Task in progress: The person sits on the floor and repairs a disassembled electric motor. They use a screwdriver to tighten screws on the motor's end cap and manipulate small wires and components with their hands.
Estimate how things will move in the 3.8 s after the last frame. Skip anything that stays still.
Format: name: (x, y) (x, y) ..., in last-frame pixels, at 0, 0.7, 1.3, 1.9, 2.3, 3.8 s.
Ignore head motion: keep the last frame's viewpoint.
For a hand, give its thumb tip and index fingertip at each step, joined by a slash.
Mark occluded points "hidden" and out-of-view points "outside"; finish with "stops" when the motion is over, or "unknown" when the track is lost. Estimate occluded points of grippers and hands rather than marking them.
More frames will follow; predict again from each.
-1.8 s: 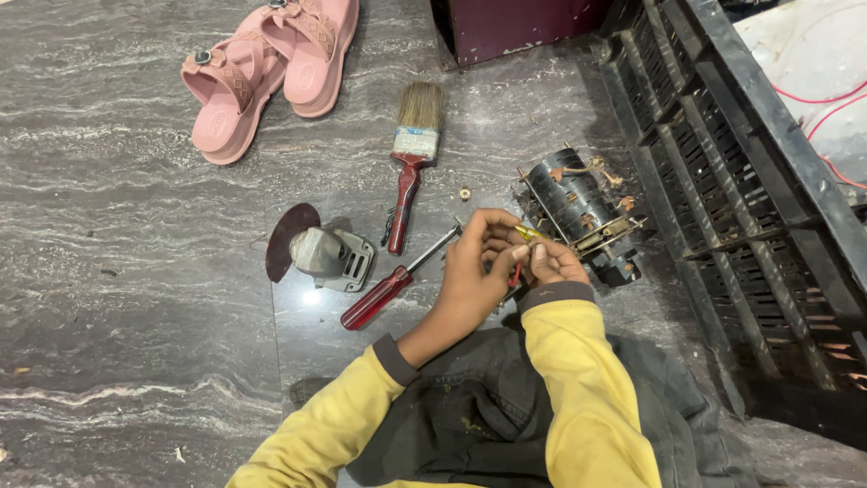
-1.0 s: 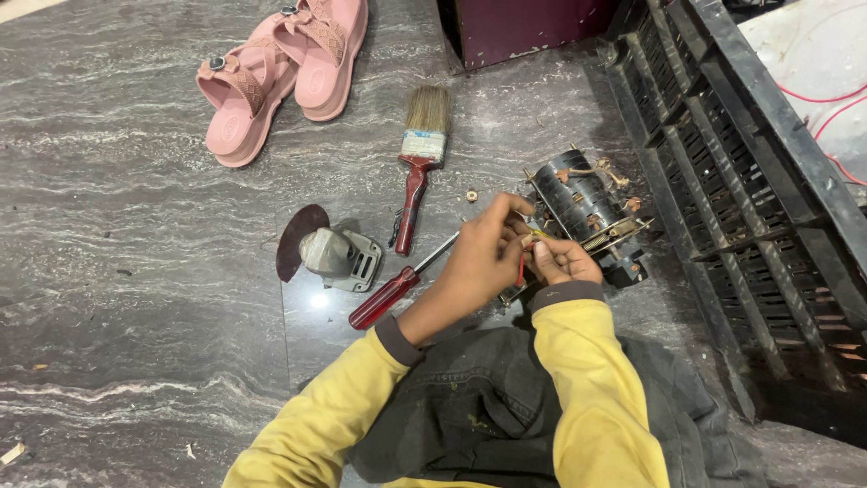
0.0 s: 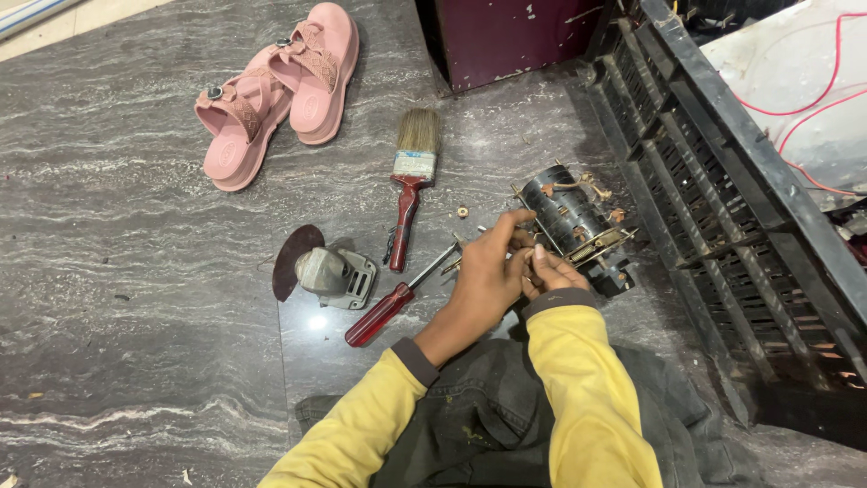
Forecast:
left hand: (528, 251)/(530, 214) (529, 248)/(522, 198) (532, 249)/(533, 205) (535, 249)/(533, 203) (535, 250)/(526, 198) (527, 245)/(502, 208)

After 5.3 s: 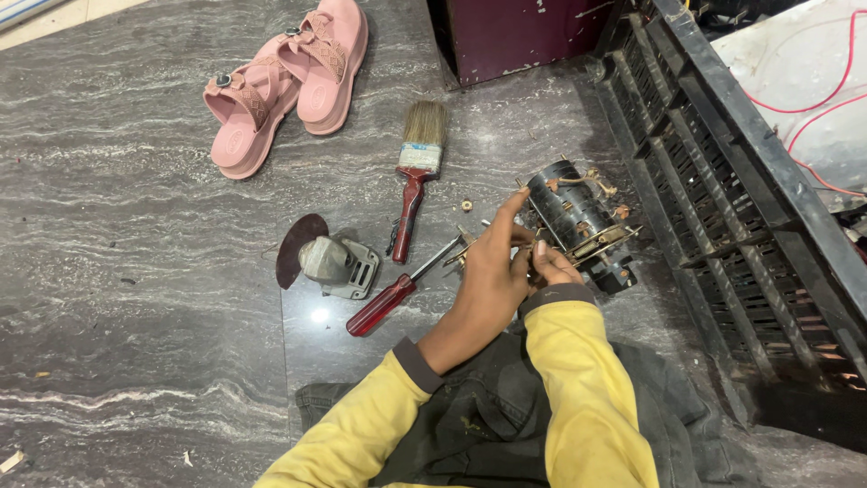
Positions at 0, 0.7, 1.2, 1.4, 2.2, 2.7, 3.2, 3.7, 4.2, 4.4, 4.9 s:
small motor with red wires: (461, 258) (461, 258) (461, 258) (461, 258) (501, 285) stops
left hand: (522, 253)/(524, 189) (456, 211)/(437, 186) (471, 205)/(482, 173) (471, 208)/(487, 181) (521, 238)/(519, 203) (516, 238)/(528, 201) (526, 244)/(531, 202) (528, 241)/(521, 200) (533, 241)/(519, 201) (534, 247)/(525, 208) (528, 238)/(520, 202)
right hand: (541, 241)/(527, 241) (536, 244)/(529, 241) (535, 251)/(528, 247) (536, 250)/(530, 247) (549, 244)/(534, 234) (542, 246)/(543, 229) (542, 244)/(543, 232) (533, 245)/(542, 226) stops

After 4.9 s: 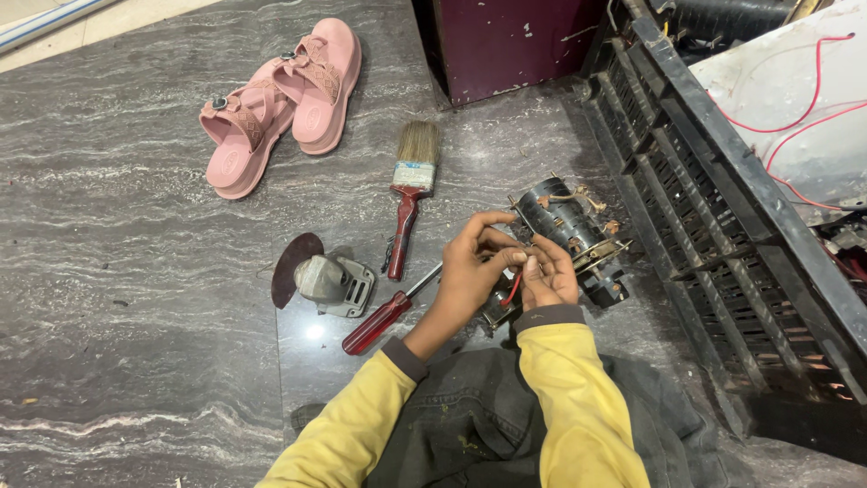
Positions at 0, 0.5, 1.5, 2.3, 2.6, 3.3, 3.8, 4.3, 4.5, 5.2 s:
large black cylindrical motor: (568, 228) (568, 228) (568, 228) (572, 234) (562, 253) (558, 267) (560, 263) stops
small motor with red wires: (500, 301) (501, 302) (479, 262) (465, 256) (465, 256) (456, 258) (466, 281) (469, 288) stops
left hand: (522, 252)/(513, 218) (514, 255)/(519, 216) (475, 253)/(478, 216) (559, 250)/(569, 205) (556, 274)/(555, 232) (480, 278)/(482, 255) (513, 292)/(506, 259) (535, 266)/(527, 230) (529, 259)/(512, 230) (536, 263)/(521, 235)
right hand: (531, 259)/(537, 236) (537, 260)/(543, 241) (577, 269)/(587, 254) (581, 268)/(593, 250) (582, 276)/(595, 261) (596, 288)/(607, 277) (592, 284)/(592, 269) (598, 287)/(598, 276) (594, 281)/(600, 271) (567, 278)/(576, 271)

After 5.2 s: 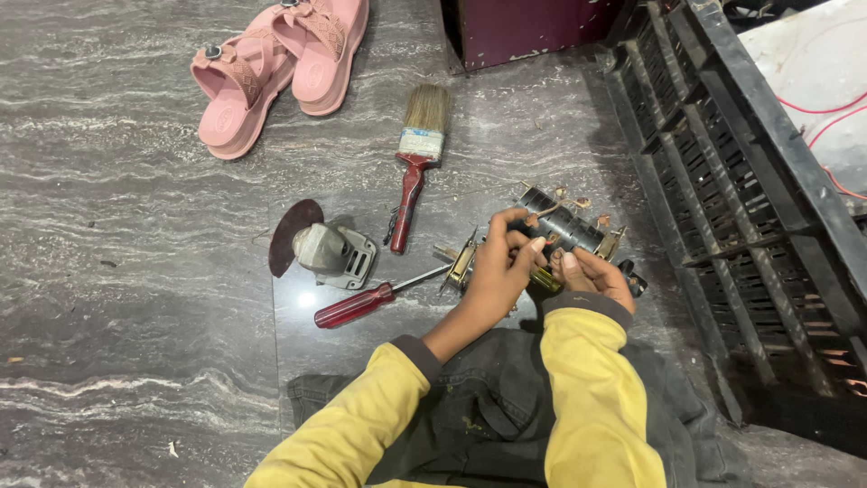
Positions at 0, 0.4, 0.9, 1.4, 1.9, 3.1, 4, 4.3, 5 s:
small motor with red wires: (467, 267) (472, 264) (470, 264) (462, 265) (461, 267) (495, 294) stops
left hand: (540, 242)/(526, 213) (544, 272)/(574, 230) (536, 278)/(573, 235) (529, 242)/(534, 209) (524, 242)/(539, 202) (539, 238)/(565, 199) (536, 233)/(545, 200) stops
right hand: (569, 258)/(578, 252) (568, 260)/(577, 252) (568, 259)/(580, 250) (560, 260)/(561, 253) (540, 253)/(532, 248) (534, 259)/(539, 245) (526, 254)/(537, 241) (524, 254)/(535, 242) (532, 255)/(546, 252)

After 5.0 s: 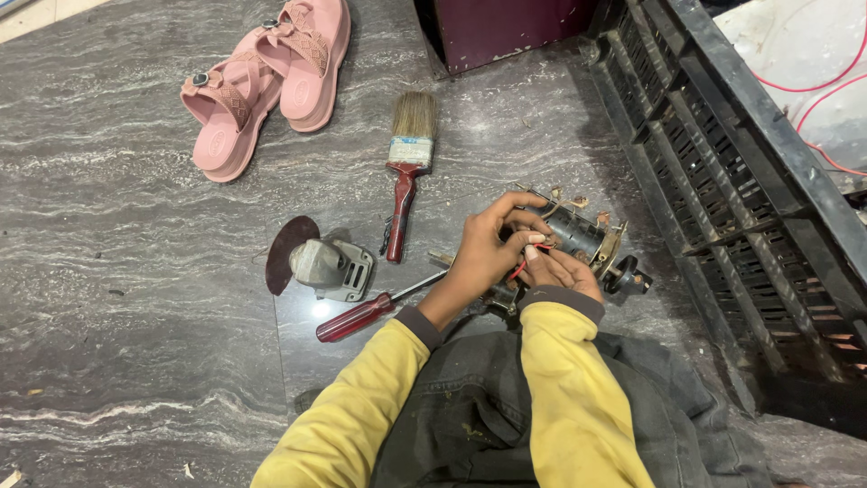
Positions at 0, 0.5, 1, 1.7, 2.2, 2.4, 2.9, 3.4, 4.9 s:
small motor with red wires: (499, 297) (494, 297) (492, 295) (494, 298) (494, 296) (493, 296) (493, 291) (494, 290) (474, 313)
left hand: (535, 234)/(544, 203) (531, 231)/(546, 203) (533, 228)/(542, 204) (531, 230)/(547, 208) (537, 232)/(545, 203) (533, 228)/(537, 194) (528, 231)/(532, 187) (507, 239)/(509, 209) (509, 260)/(513, 218)
right hand: (535, 253)/(549, 248) (536, 251)/(550, 237) (536, 249)/(548, 236) (538, 252)/(551, 239) (535, 252)/(550, 238) (535, 251)/(549, 237) (533, 250)/(549, 236) (534, 254)/(552, 237) (499, 279)/(489, 282)

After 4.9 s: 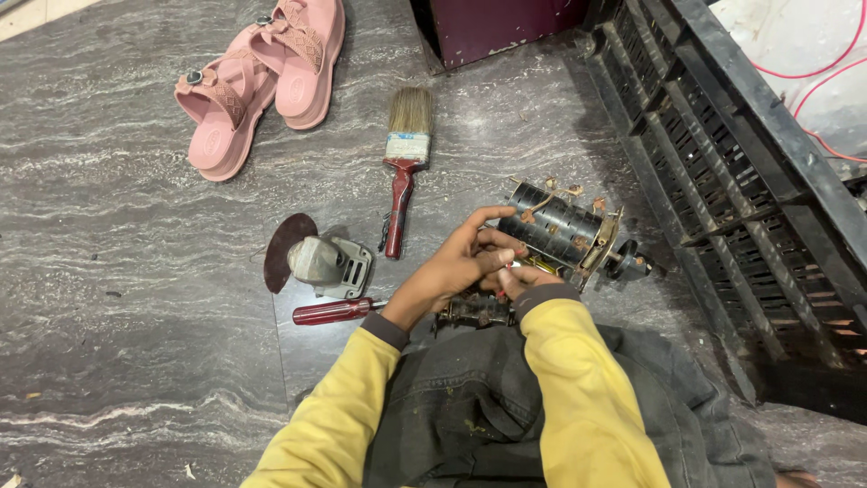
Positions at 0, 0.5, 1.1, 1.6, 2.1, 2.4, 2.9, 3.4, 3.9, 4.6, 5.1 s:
large black cylindrical motor: (558, 232) (558, 232) (558, 232) (558, 232) (558, 232) (558, 232) (558, 232) (579, 209) stops
small motor with red wires: (474, 309) (474, 302) (476, 288) (486, 289) (483, 287) (481, 286) (472, 304) (468, 312) (467, 317) (461, 316) (456, 317)
yellow-handled screwdriver: (540, 264) (540, 264) (540, 264) (540, 264) (540, 264) (540, 264) (540, 264) (540, 264) (540, 260) (521, 256) (521, 256)
left hand: (508, 255)/(511, 213) (511, 267)/(524, 216) (513, 222)/(502, 155) (513, 212)/(486, 182) (506, 278)/(497, 236) (504, 284)/(493, 220) (504, 251)/(483, 173) (542, 217)/(510, 147) (537, 269)/(516, 173) (525, 237)/(483, 159) (481, 227)/(470, 166)
right hand: (499, 275)/(488, 278) (507, 275)/(499, 272) (510, 235)/(506, 226) (507, 237)/(498, 235) (512, 286)/(501, 279) (512, 300)/(503, 309) (500, 318)/(494, 326) (491, 327)/(485, 336) (491, 325)/(485, 336) (491, 315)/(484, 329) (491, 308)/(482, 319)

